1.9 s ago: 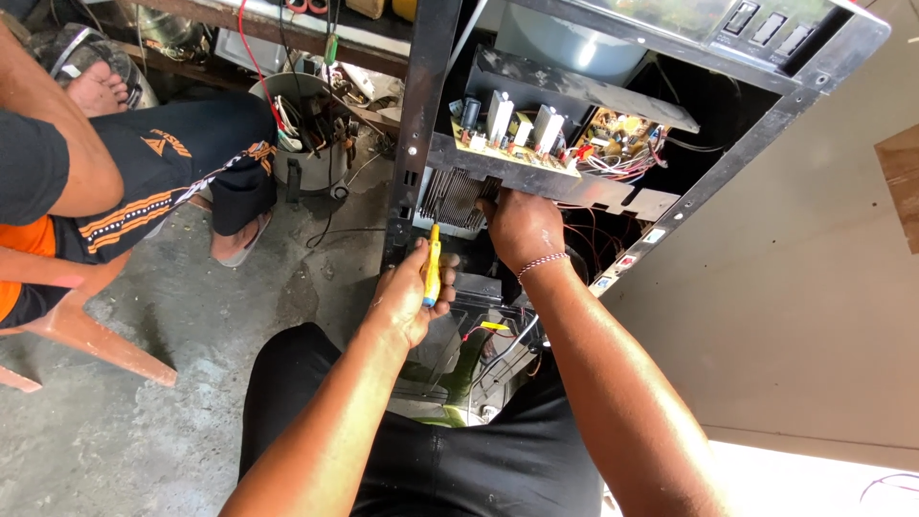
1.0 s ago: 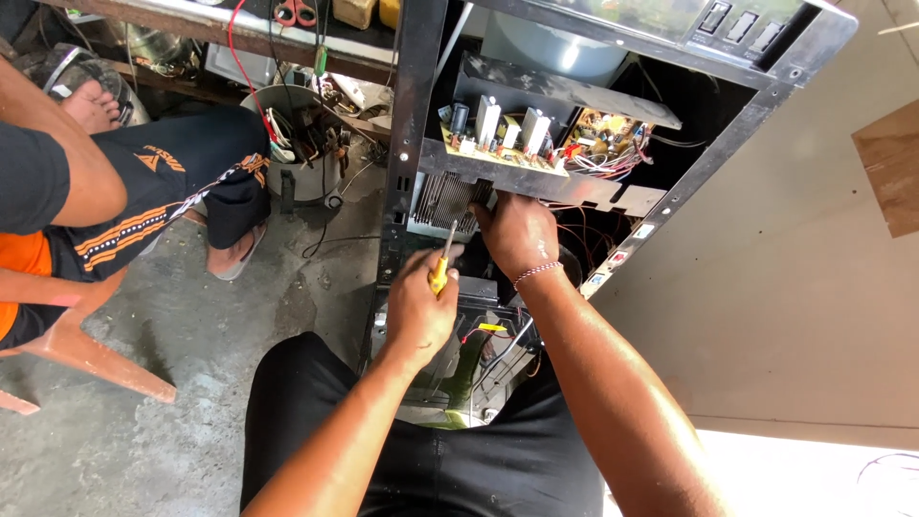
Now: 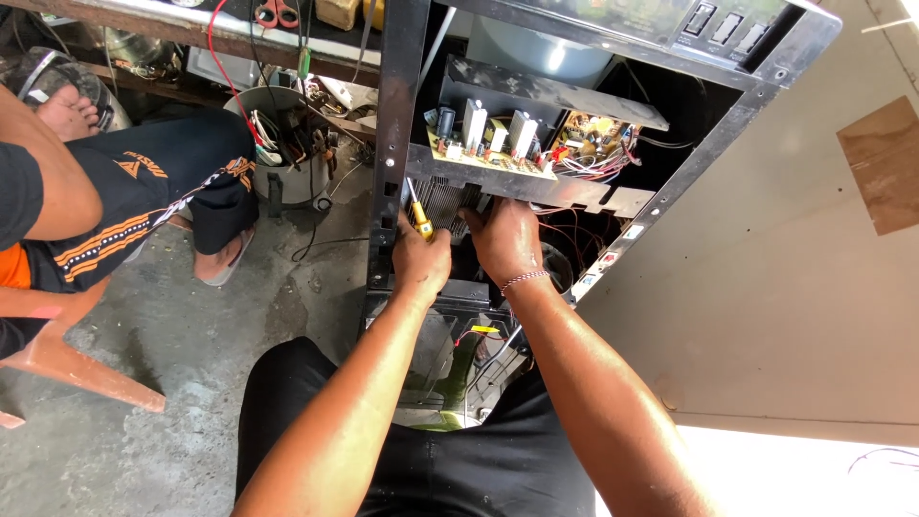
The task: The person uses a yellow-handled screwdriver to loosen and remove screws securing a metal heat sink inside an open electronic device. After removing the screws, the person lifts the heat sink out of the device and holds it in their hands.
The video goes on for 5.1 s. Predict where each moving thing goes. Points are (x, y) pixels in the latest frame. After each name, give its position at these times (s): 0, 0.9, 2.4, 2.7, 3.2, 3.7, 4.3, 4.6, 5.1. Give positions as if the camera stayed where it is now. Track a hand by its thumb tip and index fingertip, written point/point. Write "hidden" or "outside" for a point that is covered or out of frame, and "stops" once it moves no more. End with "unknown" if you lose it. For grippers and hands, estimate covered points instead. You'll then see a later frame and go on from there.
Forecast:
yellow-handled screwdriver: (419, 215) (418, 220) (417, 260) (418, 259) (414, 260) (415, 266) stops
left hand: (450, 233)/(407, 211) (446, 237)/(402, 210) (420, 270)/(412, 258) (421, 270)/(414, 257) (416, 265)/(411, 254) (422, 261)/(424, 276) (401, 267)/(428, 281) (421, 259)/(418, 275) (424, 259)/(413, 275)

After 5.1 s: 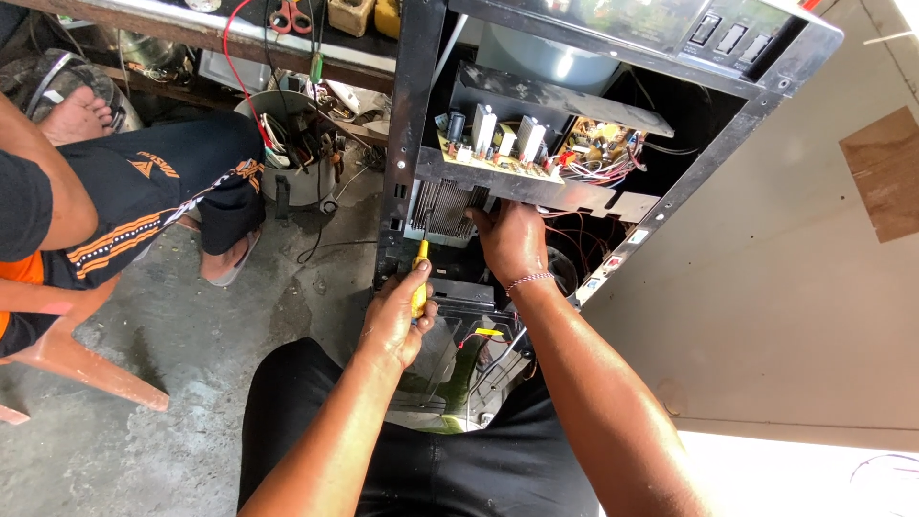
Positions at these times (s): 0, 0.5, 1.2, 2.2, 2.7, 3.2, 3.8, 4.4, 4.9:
left hand: (431, 260)/(420, 275) (430, 256)/(423, 273) (421, 259)/(428, 274) (424, 257)/(426, 276) (416, 250)/(430, 271) (410, 253)/(435, 270) (413, 254)/(442, 262) (422, 252)/(442, 258) (423, 250)/(448, 265)

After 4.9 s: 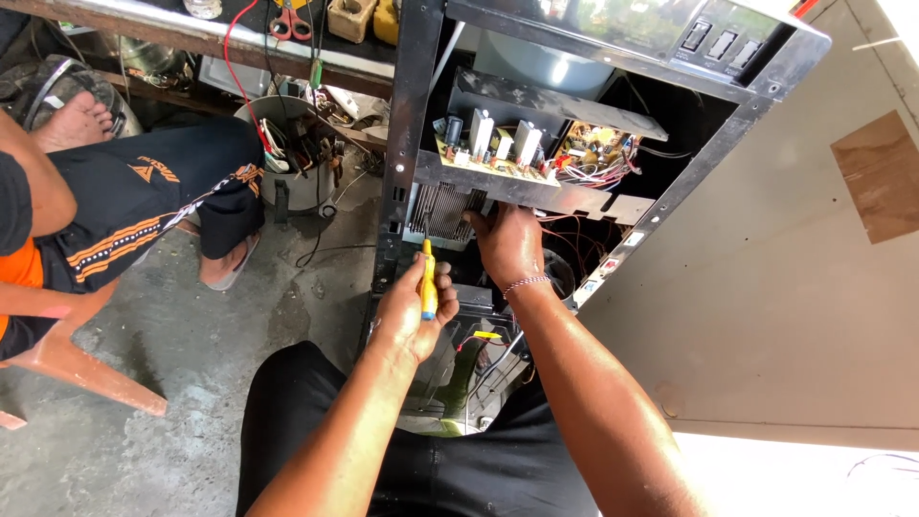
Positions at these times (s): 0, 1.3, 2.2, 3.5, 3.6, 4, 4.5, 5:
yellow-handled screwdriver: (428, 270) (424, 268) (423, 266) (427, 230) (426, 230) (427, 234) (428, 234) (433, 252)
left hand: (421, 253)/(446, 268) (423, 249)/(433, 263) (412, 254)/(443, 251) (454, 246)/(412, 225) (454, 245)/(413, 225) (454, 251)/(411, 226) (451, 251)/(409, 224) (457, 271)/(411, 220)

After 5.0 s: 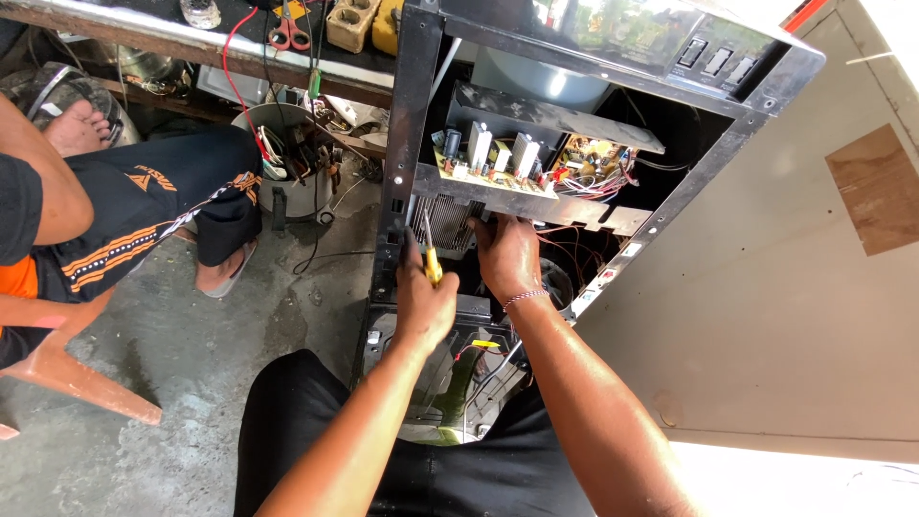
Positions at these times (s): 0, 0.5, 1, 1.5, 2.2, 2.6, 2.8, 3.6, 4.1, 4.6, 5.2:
yellow-handled screwdriver: (432, 261) (443, 299) (453, 280) (455, 275) (452, 278) (452, 278) (452, 277) (453, 277) (460, 283) stops
left hand: (456, 281)/(410, 229) (452, 311)/(452, 303) (465, 287)/(456, 276) (466, 280)/(458, 273) (462, 288)/(453, 279) (459, 291)/(452, 275) (458, 289)/(452, 275) (460, 287)/(451, 273) (469, 278)/(469, 279) (468, 278)/(469, 282) (467, 270)/(461, 279)

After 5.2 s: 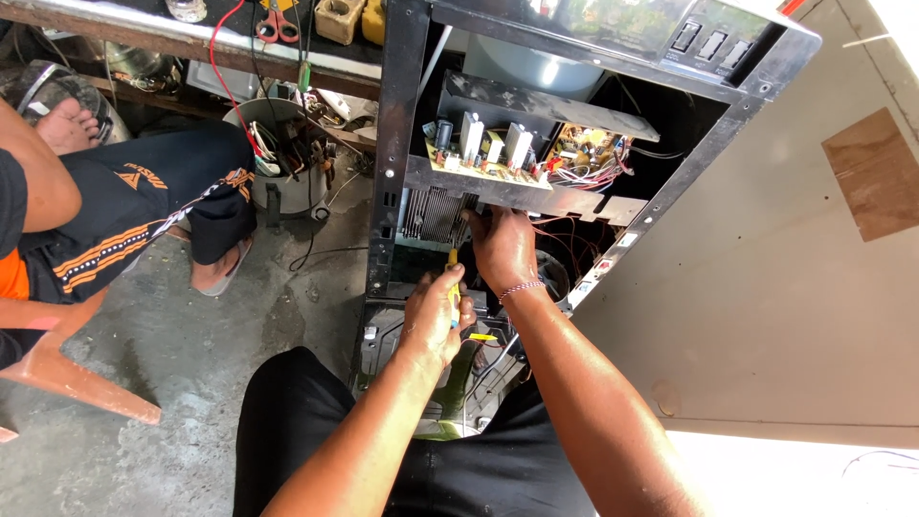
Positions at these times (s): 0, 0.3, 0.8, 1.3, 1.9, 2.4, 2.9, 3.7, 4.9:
yellow-handled screwdriver: (454, 279) (451, 279) (448, 281) (447, 279) (450, 279) (450, 279) (449, 279) (449, 280) (433, 278)
left hand: (462, 264)/(456, 274) (461, 268)/(454, 275) (458, 260)/(450, 276) (456, 257)/(453, 273) (439, 260)/(457, 271) (441, 257)/(457, 271) (441, 258)/(458, 272) (441, 254)/(454, 269) (441, 252)/(405, 242)

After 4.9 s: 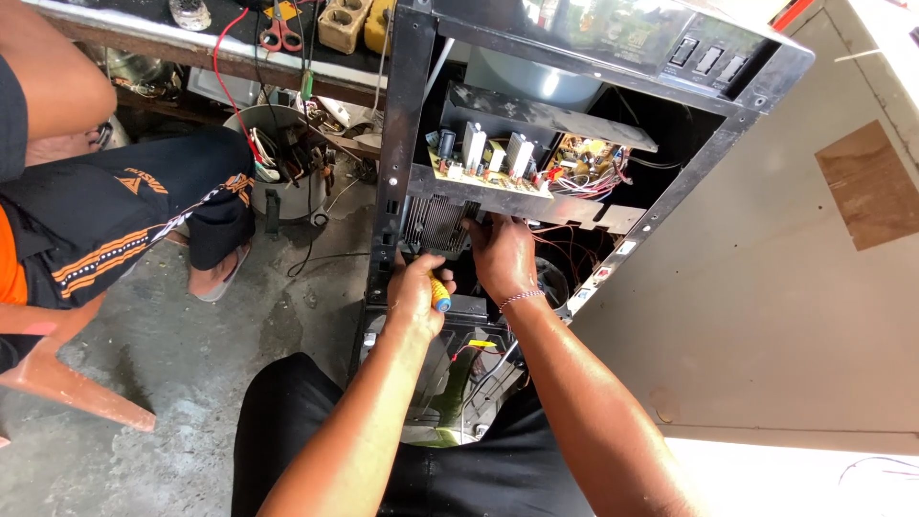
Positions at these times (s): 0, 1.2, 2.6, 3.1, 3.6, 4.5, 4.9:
yellow-handled screwdriver: (434, 284) (438, 304) (431, 380) (412, 442) (380, 464) (383, 479) (387, 479)
finned metal heat sink: (438, 227) (442, 239) (449, 284) (450, 330) (462, 385) (464, 418) (467, 422)
left hand: (441, 258)/(405, 248) (446, 272)/(404, 263) (444, 353)/(400, 314) (432, 417)/(395, 358) (407, 432)/(403, 418) (412, 444)/(405, 456) (418, 443)/(406, 457)
right hand: (466, 221)/(485, 228) (472, 237)/(489, 213) (481, 277)/(494, 242) (484, 321)/(495, 286) (500, 376)/(506, 339) (501, 409)/(509, 364) (503, 413)/(516, 366)

